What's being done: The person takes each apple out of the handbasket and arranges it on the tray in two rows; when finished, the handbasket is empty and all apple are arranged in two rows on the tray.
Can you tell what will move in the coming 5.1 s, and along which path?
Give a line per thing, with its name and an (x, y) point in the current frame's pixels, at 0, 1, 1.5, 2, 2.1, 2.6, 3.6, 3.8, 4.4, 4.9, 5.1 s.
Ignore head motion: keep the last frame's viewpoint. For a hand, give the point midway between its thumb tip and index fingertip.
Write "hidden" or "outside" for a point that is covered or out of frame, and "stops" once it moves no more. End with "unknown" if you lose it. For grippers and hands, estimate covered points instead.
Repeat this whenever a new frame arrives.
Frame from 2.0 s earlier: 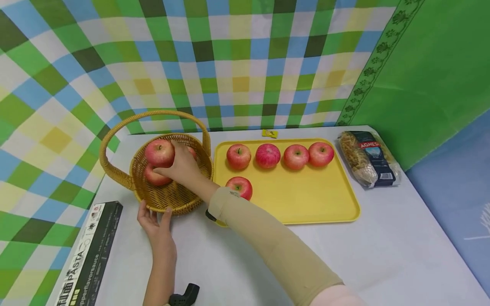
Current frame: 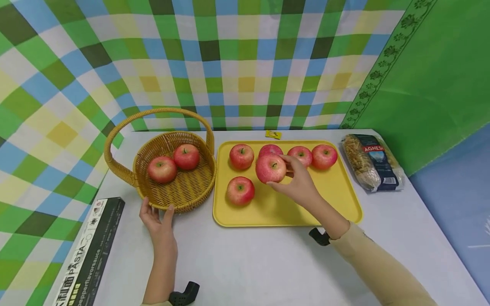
red apple: (270, 168) (277, 188) stops
right hand: (277, 170) (282, 190) (284, 182) (241, 168) (227, 167) (193, 162) (190, 152) (189, 152) stops

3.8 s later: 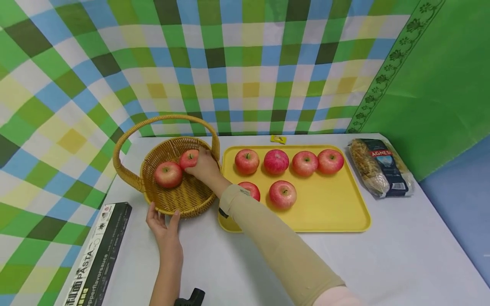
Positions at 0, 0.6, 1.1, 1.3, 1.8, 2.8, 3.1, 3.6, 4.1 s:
red apple: (191, 161) (191, 161) (188, 160) (188, 161) (207, 165) (313, 186) (316, 192) stops
right hand: (195, 157) (194, 161) (192, 158) (192, 158) (213, 164) (320, 184) (323, 190) (320, 192) (319, 192)

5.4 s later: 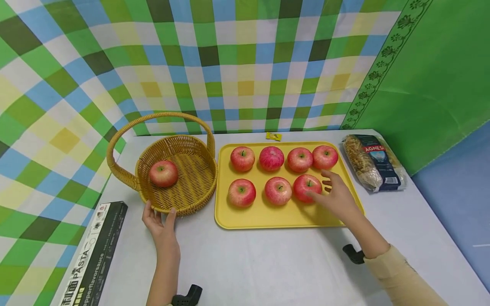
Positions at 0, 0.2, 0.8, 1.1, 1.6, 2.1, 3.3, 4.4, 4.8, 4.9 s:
red apple: (163, 173) (163, 173) (163, 173) (163, 173) (163, 173) (161, 171) (163, 172) (252, 170) (318, 174) (331, 177)
right hand: (318, 182) (318, 178) (273, 173) (241, 175) (197, 171) (167, 168) (166, 171) (257, 170) (324, 173) (335, 175)

